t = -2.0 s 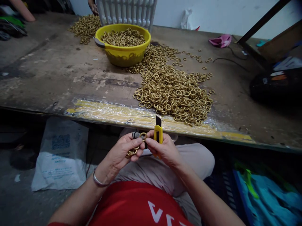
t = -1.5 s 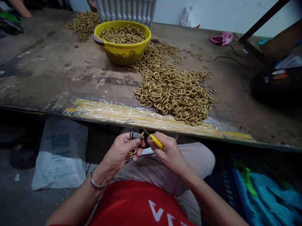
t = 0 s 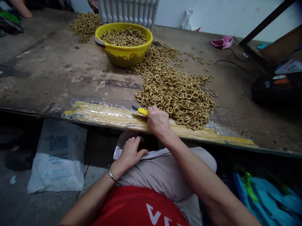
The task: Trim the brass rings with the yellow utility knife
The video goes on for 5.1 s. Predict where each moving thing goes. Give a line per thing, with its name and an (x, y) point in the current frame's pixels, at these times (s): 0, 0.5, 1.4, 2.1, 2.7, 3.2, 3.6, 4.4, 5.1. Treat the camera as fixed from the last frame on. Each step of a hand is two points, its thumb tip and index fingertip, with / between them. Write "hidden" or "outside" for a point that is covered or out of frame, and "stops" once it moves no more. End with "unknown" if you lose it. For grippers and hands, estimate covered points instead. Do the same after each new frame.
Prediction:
yellow utility knife: (142, 111) (152, 125) (153, 143) (160, 121) (158, 126) (160, 137) (165, 135) (161, 135) (162, 139)
brass ring: hidden (140, 134) (144, 137) (144, 143) hidden hidden hidden hidden hidden
brass ring: hidden hidden hidden hidden (145, 131) (146, 143) (149, 146) (148, 143) (146, 139)
left hand: (145, 149)/(141, 146) (142, 139)/(139, 132) (143, 141)/(144, 143) (144, 149)/(140, 156) (142, 131)/(141, 136) (147, 142)/(146, 144) (150, 151)/(149, 152) (149, 148)/(147, 152) (146, 144)/(145, 147)
right hand: (152, 112)/(149, 113) (142, 128)/(146, 132) (157, 148)/(154, 149) (166, 127)/(162, 125) (150, 131)/(151, 135) (149, 143)/(151, 148) (151, 142)/(151, 147) (148, 143)/(147, 141) (153, 141)/(150, 144)

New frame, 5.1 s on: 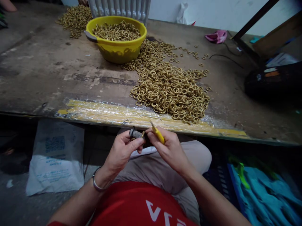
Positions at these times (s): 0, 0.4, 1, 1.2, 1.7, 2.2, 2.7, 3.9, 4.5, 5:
yellow utility knife: (158, 134) (149, 140) (163, 117) (150, 107) (152, 103) (158, 114) (160, 122) (151, 138) (159, 128) (164, 125)
brass ring: (143, 134) (142, 134) (139, 144) (136, 134) (135, 133) (128, 130) hidden hidden hidden hidden
brass ring: hidden hidden hidden hidden hidden (142, 124) (144, 129) (145, 131) (144, 138) (146, 133)
left hand: (143, 139)/(142, 143) (142, 138)/(141, 140) (138, 147)/(135, 150) (134, 134)/(135, 138) (134, 131)/(136, 136) (127, 123)/(131, 131) (142, 132)/(145, 133) (147, 136)/(144, 139) (145, 143)/(142, 146) (142, 136)/(141, 134)
right hand: (150, 137)/(147, 139) (157, 144)/(149, 141) (164, 121)/(162, 122) (159, 111)/(156, 111) (157, 108)/(154, 108) (146, 119)/(146, 122) (147, 125)/(145, 127) (157, 140)/(151, 138) (148, 134)/(145, 138) (149, 132)/(149, 128)

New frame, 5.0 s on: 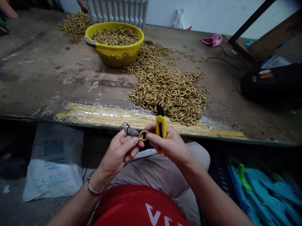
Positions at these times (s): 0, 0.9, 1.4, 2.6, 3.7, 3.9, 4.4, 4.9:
yellow utility knife: (161, 127) (161, 130) (178, 131) (161, 133) (149, 147) (146, 143) (133, 109) (140, 114)
brass ring: (143, 136) (132, 150) hidden hidden hidden hidden hidden hidden
brass ring: hidden (140, 131) (156, 137) (144, 140) (139, 140) (135, 136) (126, 136) hidden
left hand: (139, 138)/(139, 136) (141, 137)/(141, 131) (131, 133)/(129, 142) (148, 145)/(149, 150) (142, 147)/(138, 151) (137, 146)/(133, 154) (124, 131)/(126, 135) (128, 123)/(129, 126)
right hand: (146, 135)/(146, 131) (148, 135)/(149, 134) (166, 138)/(166, 135) (149, 137)/(151, 143) (157, 147)/(149, 146) (155, 140)/(150, 139) (141, 110)/(138, 111) (130, 119)/(138, 125)

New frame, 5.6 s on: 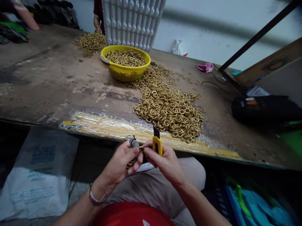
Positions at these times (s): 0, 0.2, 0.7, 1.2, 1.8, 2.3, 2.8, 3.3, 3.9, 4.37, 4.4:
yellow utility knife: (157, 144) (162, 147) (157, 159) (166, 137) (163, 122) (165, 137) (156, 149) (167, 138) (170, 122) (163, 133) (163, 134)
brass ring: (141, 148) (146, 151) (153, 151) (158, 158) hidden hidden hidden hidden hidden hidden hidden
brass ring: hidden hidden hidden hidden hidden (151, 138) (148, 141) (154, 156) (144, 151) hidden hidden
brass ring: hidden hidden hidden hidden hidden hidden hidden hidden (162, 126) (152, 139) (152, 139)
left hand: (141, 147)/(142, 149) (146, 151)/(147, 155) (153, 155)/(150, 157) (159, 162)/(153, 169) (147, 141)/(144, 149) (153, 141)/(153, 141) (152, 148)/(148, 149) (156, 160)/(150, 161) (148, 140)/(147, 147) (154, 144)/(151, 143) (153, 144)/(151, 143)
right hand: (144, 149)/(143, 152) (149, 151)/(146, 153) (165, 164)/(154, 155) (172, 142)/(167, 141) (165, 126)/(163, 129) (155, 136)/(154, 139) (158, 150)/(153, 151) (171, 143)/(166, 141) (162, 125)/(164, 130) (154, 133)/(159, 143) (154, 133)/(158, 143)

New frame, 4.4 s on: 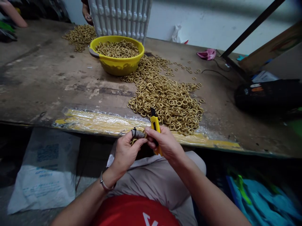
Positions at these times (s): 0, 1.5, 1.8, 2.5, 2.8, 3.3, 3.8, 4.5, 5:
yellow utility knife: (156, 127) (161, 139) (162, 138) (158, 137) (161, 142) (150, 150) (153, 121) (162, 139) (153, 150)
brass ring: (145, 133) (145, 143) (143, 144) (145, 147) (142, 143) (141, 142) hidden hidden hidden
left hand: (146, 138)/(144, 138) (142, 150)/(141, 148) (140, 142)/(140, 142) (145, 148)/(144, 151) (142, 145)/(142, 149) (141, 146)/(138, 149) (144, 156)/(140, 156) (149, 146)/(149, 145) (149, 148)/(147, 148)
right hand: (145, 127)/(151, 137) (147, 144)/(146, 143) (148, 144)/(146, 138) (145, 141)/(147, 147) (152, 144)/(148, 143) (159, 152)/(150, 148) (161, 125)/(158, 124) (150, 140)/(151, 145) (161, 153)/(152, 150)

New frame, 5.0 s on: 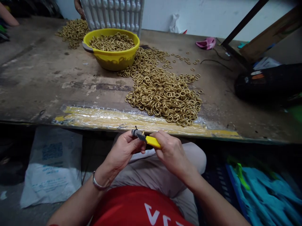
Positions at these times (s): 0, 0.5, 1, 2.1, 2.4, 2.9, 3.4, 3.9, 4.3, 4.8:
yellow utility knife: (151, 141) (163, 124) (168, 108) (156, 132) (158, 130) (159, 128) (154, 141) (151, 137) (159, 124) (157, 132)
brass ring: (143, 134) (144, 142) (138, 137) hidden hidden hidden hidden hidden hidden hidden
brass ring: hidden hidden (163, 113) (144, 135) (146, 137) (146, 135) (145, 134) (144, 132) (146, 143) (142, 143)
left hand: (146, 138)/(144, 139) (144, 144)/(141, 150) (138, 134)/(141, 135) (148, 139)/(145, 139) (149, 139)/(146, 142) (147, 138)/(147, 138) (146, 139)/(143, 143) (143, 137)/(140, 141) (144, 147)/(142, 149) (141, 139)/(140, 139)
right hand: (159, 144)/(150, 141) (169, 129)/(164, 129) (163, 111)/(165, 113) (148, 133)/(147, 137) (149, 133)/(146, 135) (147, 132)/(147, 133) (158, 143)/(149, 141) (160, 139)/(153, 137) (151, 128)/(152, 137) (144, 140)/(144, 145)

